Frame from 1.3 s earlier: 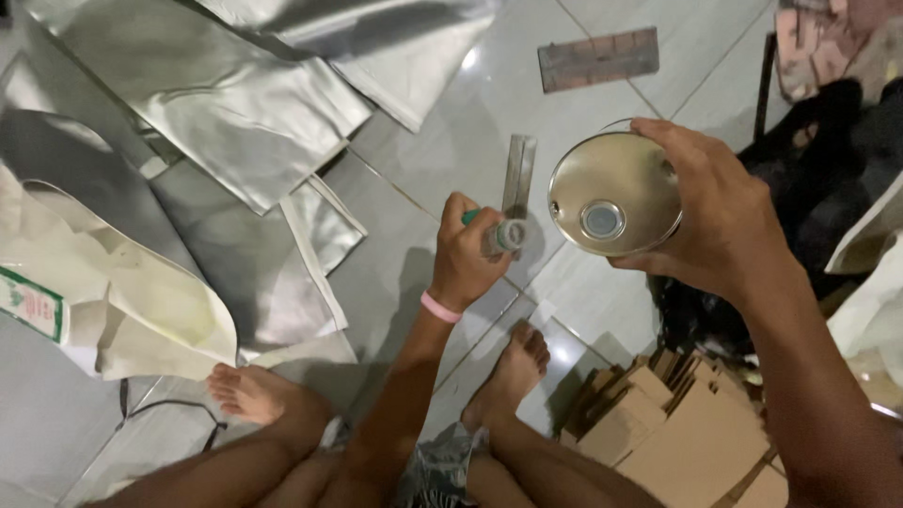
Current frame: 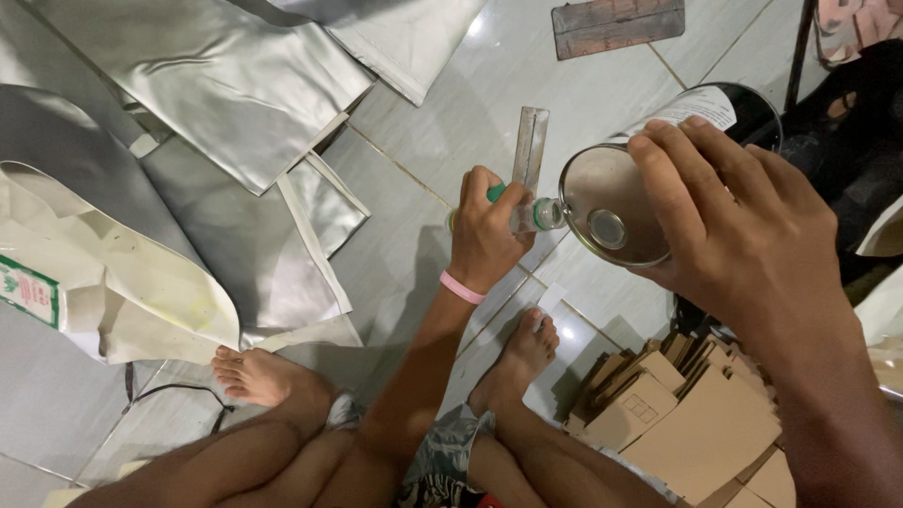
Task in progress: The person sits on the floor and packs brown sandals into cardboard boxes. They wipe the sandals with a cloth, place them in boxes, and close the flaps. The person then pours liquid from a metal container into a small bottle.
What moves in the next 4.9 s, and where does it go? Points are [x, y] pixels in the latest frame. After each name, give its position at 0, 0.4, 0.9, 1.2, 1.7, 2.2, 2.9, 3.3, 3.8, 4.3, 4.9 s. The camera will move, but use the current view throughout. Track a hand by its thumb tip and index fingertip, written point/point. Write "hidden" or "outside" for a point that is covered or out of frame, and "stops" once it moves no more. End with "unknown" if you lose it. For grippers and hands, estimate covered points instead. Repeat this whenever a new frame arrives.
black metal can with white label: [670, 172] [680, 168] [688, 171] [695, 171] [712, 177] [731, 177] [736, 177] [727, 178] [727, 178] [730, 182] [718, 175]
small clear bottle with green cap: [519, 216] [520, 217] [524, 218] [526, 218] [538, 220] [546, 220] [548, 219] [542, 221] stops
left hand: [533, 216]/[525, 199] [534, 219]/[526, 199] [538, 220]/[531, 199] [540, 220]/[534, 198] [556, 219]/[548, 202] [563, 220]/[557, 202] [564, 219]/[557, 202] [560, 220]/[551, 204] [560, 219]/[551, 204] [561, 223]/[551, 206] [554, 219]/[548, 201]
right hand: [627, 236]/[640, 140] [646, 241]/[632, 153] [653, 235]/[634, 162] [651, 234]/[636, 163] [672, 236]/[652, 162] [691, 226]/[666, 162] [692, 237]/[664, 166] [688, 239]/[657, 168] [683, 239]/[651, 169] [684, 235]/[655, 168] [682, 222]/[647, 162]

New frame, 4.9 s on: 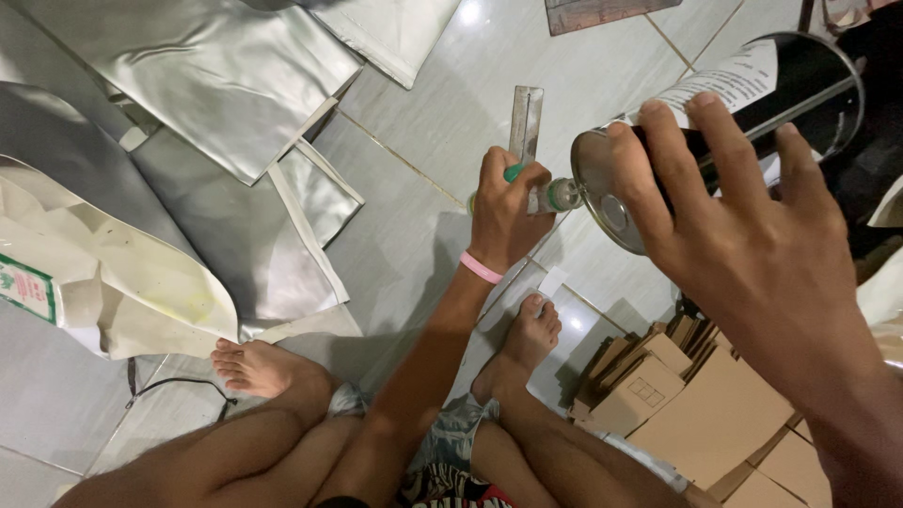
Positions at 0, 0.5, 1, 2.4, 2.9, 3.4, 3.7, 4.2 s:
black metal can with white label: [717, 140] [683, 135] [664, 132] stops
right hand: [680, 193]/[641, 129] [653, 189]/[607, 125] [632, 178]/[585, 121] [619, 184]/[577, 126] stops

